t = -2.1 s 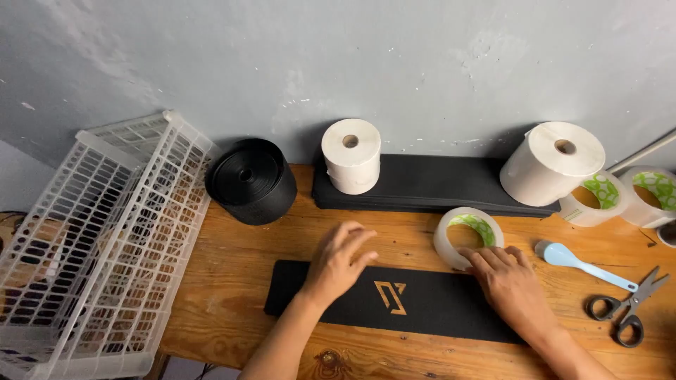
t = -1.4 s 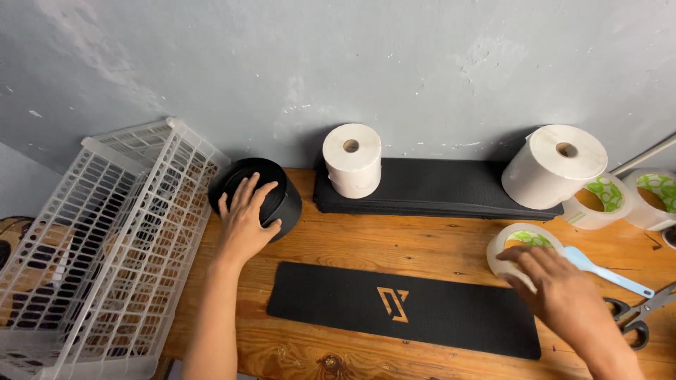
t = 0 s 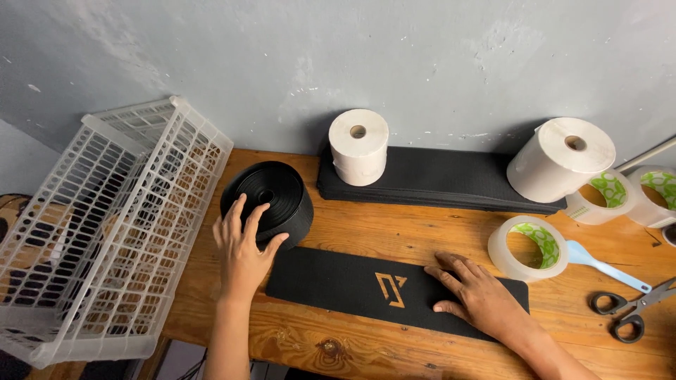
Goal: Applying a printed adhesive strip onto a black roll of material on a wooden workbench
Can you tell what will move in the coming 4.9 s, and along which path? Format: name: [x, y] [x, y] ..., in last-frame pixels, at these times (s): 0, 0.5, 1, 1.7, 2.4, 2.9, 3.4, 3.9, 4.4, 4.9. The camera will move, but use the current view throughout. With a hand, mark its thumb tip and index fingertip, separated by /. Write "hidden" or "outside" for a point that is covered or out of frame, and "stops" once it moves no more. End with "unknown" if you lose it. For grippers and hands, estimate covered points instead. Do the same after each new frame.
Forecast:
black roll of webbing: [267, 205] [271, 192] [267, 184] [261, 183] [248, 188] [256, 185] [253, 186] [251, 186] [246, 184] [245, 184]
black adhesive strip with logo: [396, 291] [398, 289] [399, 283] [399, 279] [401, 280] [401, 280] stops
left hand: [287, 234]/[266, 206] [307, 209]/[263, 203] [293, 197]/[287, 170] [296, 176]/[284, 151] [283, 187]/[293, 168] [303, 193]/[306, 187] [303, 193]/[298, 186] [301, 189]/[298, 177] [286, 190]/[286, 175] [286, 188]/[285, 177]
right hand: [432, 307]/[428, 267] [432, 304]/[430, 265] [433, 300]/[433, 260] [428, 304]/[434, 249] [428, 303]/[437, 259] [430, 305]/[437, 256] [430, 304]/[440, 260] [431, 298]/[435, 254] stops

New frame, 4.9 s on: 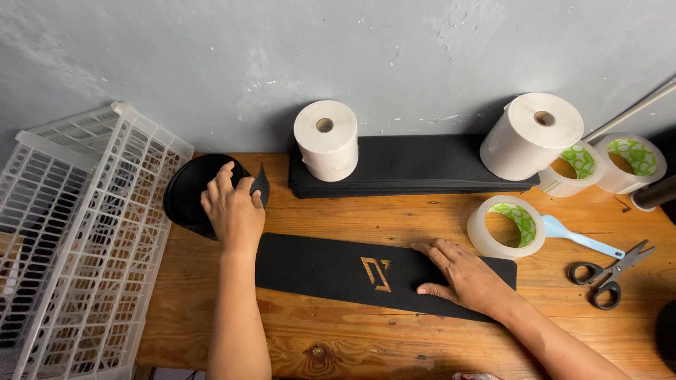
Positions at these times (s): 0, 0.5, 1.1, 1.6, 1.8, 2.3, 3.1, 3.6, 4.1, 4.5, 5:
black roll of webbing: [209, 195] [203, 192] [195, 194] [192, 197] [190, 197] [201, 196] [212, 195] stops
black adhesive strip with logo: [383, 274] [387, 267] [394, 262] [401, 283] [421, 278] [435, 247] [417, 267] [419, 272] [421, 272] stops
left hand: [255, 194]/[253, 183] [246, 191]/[241, 178] [265, 200]/[264, 197] [285, 207]/[289, 203] [284, 214]/[285, 212] [309, 224]/[315, 220] [344, 238]/[353, 236] [348, 236]/[355, 233] [349, 237]/[358, 232] [347, 230]/[355, 226] [346, 239]/[361, 229]
right hand: [416, 290]/[415, 247] [423, 283]/[424, 244] [430, 272]/[438, 245] [430, 274]/[448, 263] [451, 270]/[455, 252] [473, 248]/[480, 235] [447, 262]/[447, 241] [391, 255]/[395, 238] [379, 234]/[382, 231] [484, 308]/[489, 309] [460, 304]/[468, 300]

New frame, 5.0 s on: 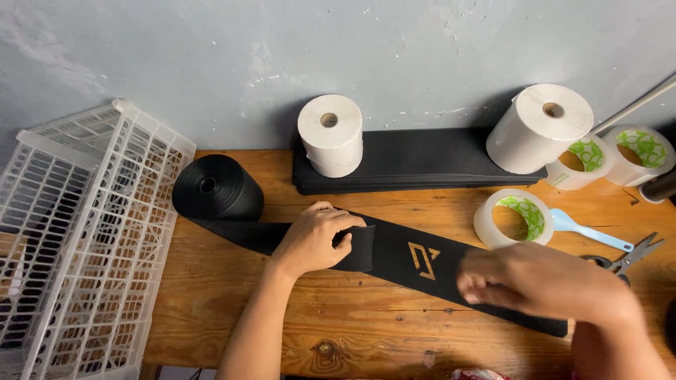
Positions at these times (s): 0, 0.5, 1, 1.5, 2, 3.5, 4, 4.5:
black roll of webbing: [218, 192] [217, 192] [216, 191] [219, 196] [220, 197] [224, 200] [219, 191] [200, 194]
black adhesive strip with logo: [430, 263] [434, 264] [436, 249] [443, 243] [429, 247] [413, 251] [436, 247] [447, 244]
left hand: [351, 235]/[366, 225] [353, 234]/[367, 230] [348, 245]/[362, 241] [371, 243]/[382, 242] [365, 237]/[384, 239] [251, 207]/[247, 179] [236, 204]/[237, 178] [220, 201]/[212, 171]
right hand: [468, 299]/[477, 294] [432, 259]/[438, 227] [429, 229]/[423, 218] [467, 241]/[424, 227] [433, 241]/[424, 239] [406, 250]/[402, 250] [432, 242]/[416, 235] [437, 238]/[426, 236]

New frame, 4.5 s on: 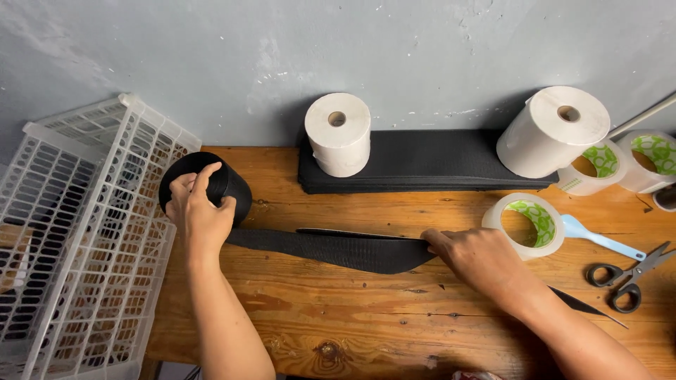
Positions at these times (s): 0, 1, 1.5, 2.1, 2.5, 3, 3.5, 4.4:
black adhesive strip with logo: [456, 249] [445, 251] [447, 247] [442, 239] [439, 247] [430, 238] [417, 234] [381, 228]
left hand: [225, 199]/[218, 168] [355, 242]/[354, 230] [350, 231]/[350, 224] [350, 232]/[347, 225] [353, 238]/[353, 234] [354, 237]/[351, 225] [329, 222]/[331, 224] [365, 251]/[368, 214]
right hand: [446, 242]/[434, 240] [443, 267]/[430, 235] [466, 249]/[442, 228] [435, 254]/[443, 240] [445, 261]/[450, 253] [450, 246]/[454, 245] [449, 246]/[452, 244] [455, 242]/[459, 240]

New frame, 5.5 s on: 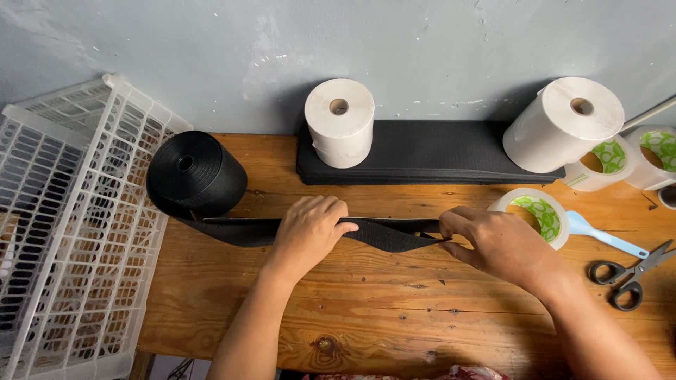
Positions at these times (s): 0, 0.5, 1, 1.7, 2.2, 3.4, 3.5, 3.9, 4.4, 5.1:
black roll of webbing: [196, 176] [198, 176] [199, 175] [199, 175] [199, 173] [210, 173] [215, 173] [223, 174] [227, 173] [222, 176]
left hand: [351, 228]/[342, 221] [349, 223]/[339, 218] [351, 229]/[336, 223] [358, 233]/[355, 224] [364, 233]/[335, 228] [364, 231]/[360, 216] [367, 231]/[356, 223] [375, 234]/[369, 220] [374, 224]/[352, 222] [373, 219]/[352, 218]
right hand: [451, 247]/[450, 236] [443, 251]/[440, 239] [442, 237]/[441, 225] [452, 232]/[452, 229] [460, 232]/[467, 230] [458, 227]/[467, 225] [459, 226]/[466, 224] [460, 226]/[468, 227] [461, 225]/[466, 217] [469, 207]/[472, 185]

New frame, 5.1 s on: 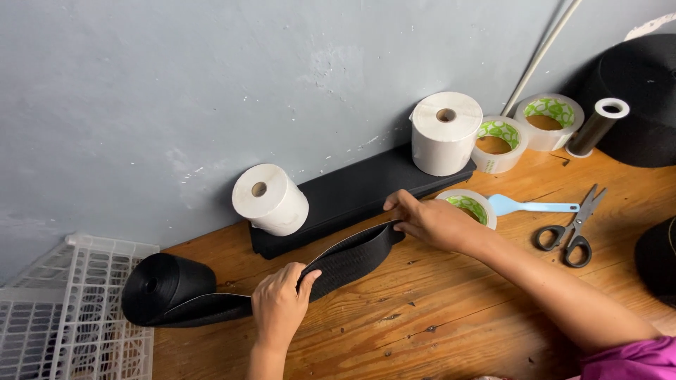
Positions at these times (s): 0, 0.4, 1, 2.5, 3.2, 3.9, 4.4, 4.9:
black roll of webbing: [167, 289] [170, 284] [172, 283] [169, 290] [166, 293] [160, 295] [150, 297] [160, 289]
black adhesive strip with logo: [303, 271] [303, 267] [305, 267] [303, 286] [300, 288] [300, 285] [306, 278] [307, 280]
left hand: [318, 273]/[302, 278] [320, 269]/[308, 265] [308, 267]/[329, 253] [358, 266]/[364, 259] [360, 271]/[370, 267] [354, 265]/[352, 240] [185, 279]/[191, 277] [171, 308]/[182, 272]
right hand: [398, 229]/[392, 209] [404, 228]/[395, 222] [417, 242]/[425, 249] [413, 246]/[409, 247] [419, 264]/[399, 240] [416, 253]/[412, 250] [426, 248]/[432, 242] [435, 245]/[439, 243]

